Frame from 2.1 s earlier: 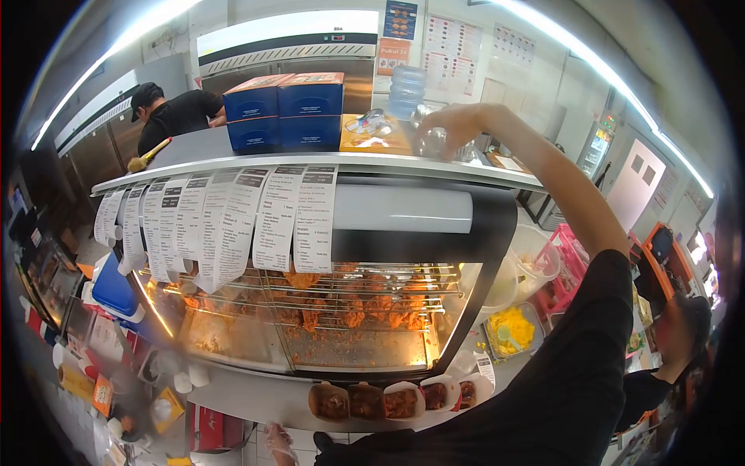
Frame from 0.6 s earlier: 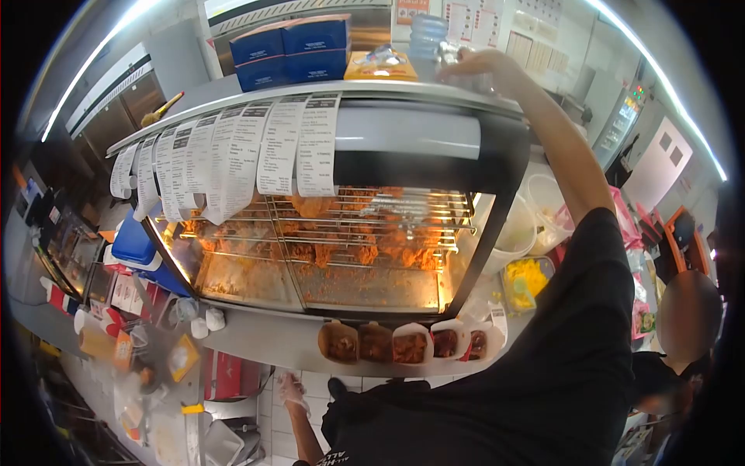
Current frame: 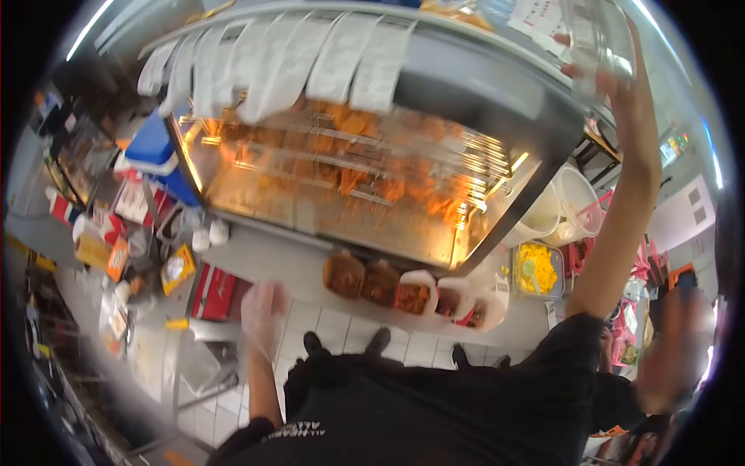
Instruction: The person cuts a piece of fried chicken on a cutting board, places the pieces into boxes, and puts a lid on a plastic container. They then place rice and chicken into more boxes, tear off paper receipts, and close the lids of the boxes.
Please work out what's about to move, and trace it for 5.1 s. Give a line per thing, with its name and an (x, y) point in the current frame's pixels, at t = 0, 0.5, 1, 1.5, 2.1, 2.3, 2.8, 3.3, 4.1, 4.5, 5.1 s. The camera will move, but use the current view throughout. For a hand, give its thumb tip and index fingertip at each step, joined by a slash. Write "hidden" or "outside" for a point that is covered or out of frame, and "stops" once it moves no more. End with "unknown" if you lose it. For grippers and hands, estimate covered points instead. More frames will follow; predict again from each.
clear plastic clamshell container: (600, 49) (306, 257) (318, 304) (314, 314) (320, 319) (318, 321) (321, 301) (313, 321) (276, 286) (297, 259) (217, 296)
spare clear plastic clamshell containers: (600, 47) (213, 296) (226, 323) (215, 330) (229, 335) (230, 337) (251, 327) (254, 343) (246, 306) (222, 299) hidden
left hand: (267, 283)/(282, 296) (203, 321)/(219, 314) (232, 369)/(219, 369) (214, 346)/(223, 328) (240, 362)/(239, 344) (238, 363)/(238, 346) (256, 359)/(256, 348) (248, 341)/(258, 343) (196, 329)/(203, 323) (181, 327)/(192, 320) (170, 369)/(153, 364)
right hand: (589, 49)/(593, 6) (232, 372)/(237, 302) (212, 317)/(242, 264) (213, 361)/(208, 294) (229, 336)/(233, 308) (232, 339)/(235, 311) (256, 341)/(261, 340) (256, 355)/(259, 348) (256, 311)/(258, 308) (267, 297)/(266, 292) (290, 295)/(296, 281)

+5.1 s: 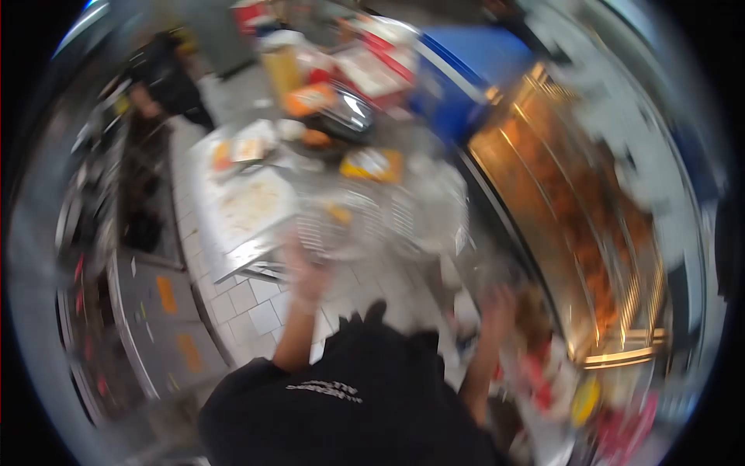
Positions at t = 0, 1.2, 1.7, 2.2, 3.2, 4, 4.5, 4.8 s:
clear plastic clamshell container: (378, 217) hidden (482, 247) (482, 247) (482, 247) (482, 247) (485, 269) (482, 266)
spare clear plastic clamshell containers: hidden (690, 344) (714, 291) (711, 266) hidden hidden hidden hidden
white wrapped rice ball: (446, 178) (446, 178) (446, 178) (446, 178) (443, 190) (484, 282) (470, 288) (467, 283)
left hand: (324, 257)/(304, 234) (585, 269)/(592, 264) (544, 270)/(549, 282) (516, 231)/(516, 243) (462, 101)/(461, 96) (457, 206)/(455, 201) (472, 238)/(472, 237) (458, 235)/(463, 230)
right hand: (498, 293)/(505, 286) (658, 424)/(664, 416) unknown

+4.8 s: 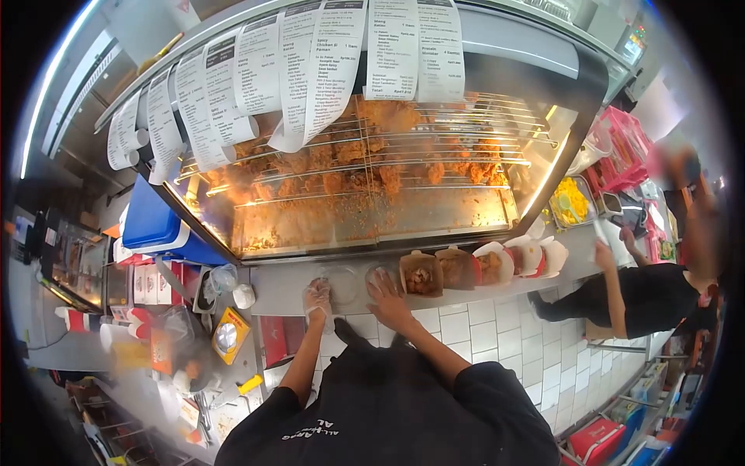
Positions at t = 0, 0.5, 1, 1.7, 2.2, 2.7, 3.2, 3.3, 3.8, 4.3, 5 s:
clear plastic clamshell container: (359, 284) (360, 283) (359, 283) (364, 281) (374, 281) (393, 285) (428, 284) (437, 284) (463, 279) (473, 276) (474, 275)
white wrapped rice ball: (380, 281) (432, 278) stops
white paper receipt: (440, 49) (440, 49) (440, 49) (419, 262) (463, 264) stops
brown paper chicken box: (420, 275) (420, 275) (420, 275) (425, 273) (465, 274) stops
brown paper chicken box: (456, 270) (456, 270) (456, 270) (456, 270) (456, 270) (456, 270) (500, 266) (506, 266) (518, 261) stops
red and white chicken box: (492, 266) (492, 266) (492, 266) (492, 266) (495, 267) (510, 265) (538, 252) stops
left hand: (321, 287)/(320, 277) (328, 285)/(331, 284) (319, 277)/(334, 277) (324, 271)/(353, 271) (344, 269)/(363, 269) (366, 273)/(380, 270) (406, 273)/(415, 271) (417, 274)/(427, 269) (441, 264)/(452, 266) (447, 263)/(458, 262) (451, 267)/(459, 264)
right hand: (370, 306)/(370, 284) (405, 288)/(408, 283) (478, 96)/(497, 86) (422, 290)/(426, 281) (499, 275)/(520, 277) (500, 282)/(512, 288) (512, 281)/(516, 287) (520, 282)/(522, 289) (622, 270)/(632, 270) (639, 246)/(639, 242) (623, 256)/(631, 245)

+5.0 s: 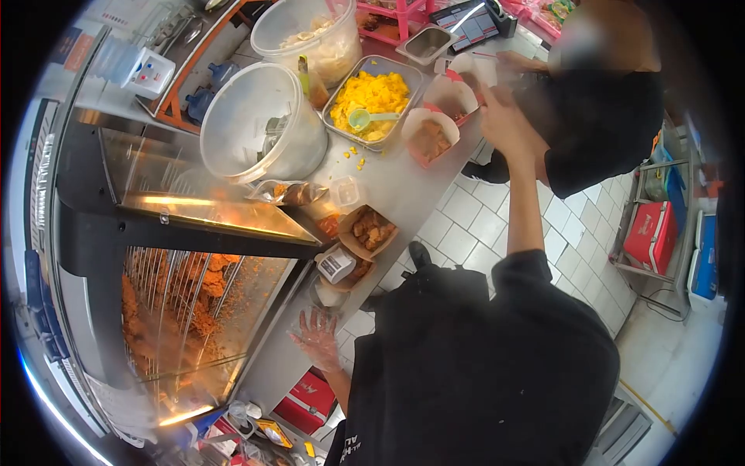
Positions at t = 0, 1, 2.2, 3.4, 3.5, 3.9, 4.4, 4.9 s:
clear plastic clamshell container: (324, 306) (314, 315) (338, 277) stops
orange and blue katsu box: hidden hidden hidden (56, 364) (56, 364) (48, 347) (45, 319) (45, 317)
left hand: (289, 335)/(304, 311) (287, 340)/(304, 315) (307, 343)/(315, 328) (243, 405)/(246, 396) (237, 407)/(241, 399) (254, 418)/(257, 408) (274, 428)/(276, 422) (44, 333)/(39, 328)
right hand: (483, 111)/(484, 83) (455, 178)/(452, 137) (437, 207)/(435, 212) (292, 415)/(287, 410) (245, 418)/(242, 415) (56, 384)/(40, 363) (58, 369)/(42, 350) (59, 361)/(45, 342)

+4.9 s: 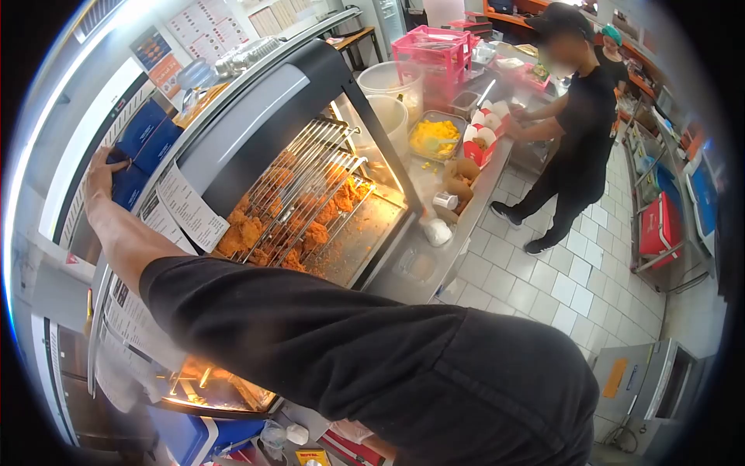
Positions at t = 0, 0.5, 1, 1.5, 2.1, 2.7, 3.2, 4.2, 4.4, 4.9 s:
orange and blue katsu box: (120, 161) (111, 178) (141, 343) (379, 347) (376, 327) (373, 333) (370, 338) (371, 330) stops
left hand: (117, 156)/(114, 151) (113, 216)/(108, 207) (280, 436)/(279, 402) (361, 373)/(365, 364) (384, 348)/(369, 349) (384, 355)/(368, 349) (380, 357)/(360, 344) (342, 341)/(330, 339) (350, 350)/(330, 343) (356, 336)/(343, 335)
right hand: (96, 209)/(99, 178) (83, 213)/(87, 189) (200, 391)/(158, 342) (416, 351)/(391, 346) (489, 177)/(491, 161) (495, 162)/(494, 144) (462, 224)/(454, 219) (399, 326)/(396, 309) (400, 318)/(403, 302) outside

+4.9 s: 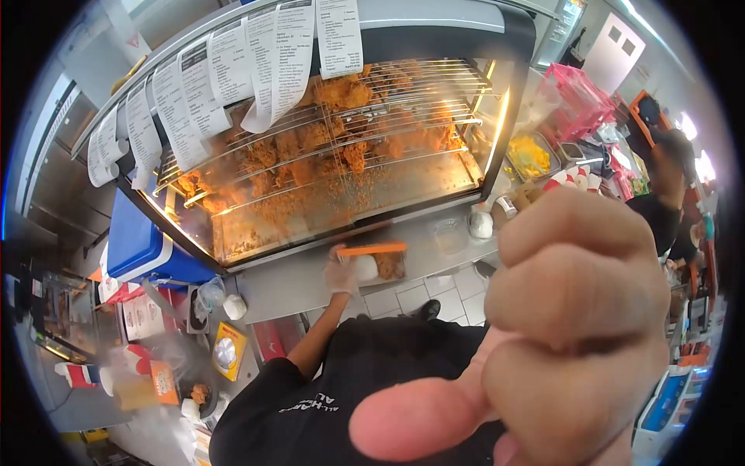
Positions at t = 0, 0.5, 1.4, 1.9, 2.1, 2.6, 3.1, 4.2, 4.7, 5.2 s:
orange and blue katsu box: (375, 261) (389, 255) (382, 258) (382, 258) (382, 258) (382, 258) (382, 258) (390, 249) stops
small sauce packet: hidden hidden hidden hidden hidden (584, 79) (576, 61) hidden hidden hidden
left hand: (357, 256)/(347, 247) (372, 255)/(358, 243) (436, 207)/(412, 193) (448, 190)/(422, 180) (448, 193)/(421, 183) (446, 201)/(416, 193) (399, 290)/(360, 289) (371, 258)/(353, 243) (356, 254)/(353, 242) (370, 272)/(351, 251)
right hand: (365, 353)/(469, 377) (447, 198)/(475, 205) (599, 96)/(599, 100) (570, 77)/(575, 78) (574, 72)/(579, 78) (589, 71)/(591, 76) (585, 68)/(583, 64) (426, 236)/(432, 223) (429, 234)/(422, 229) (400, 109)/(406, 103)

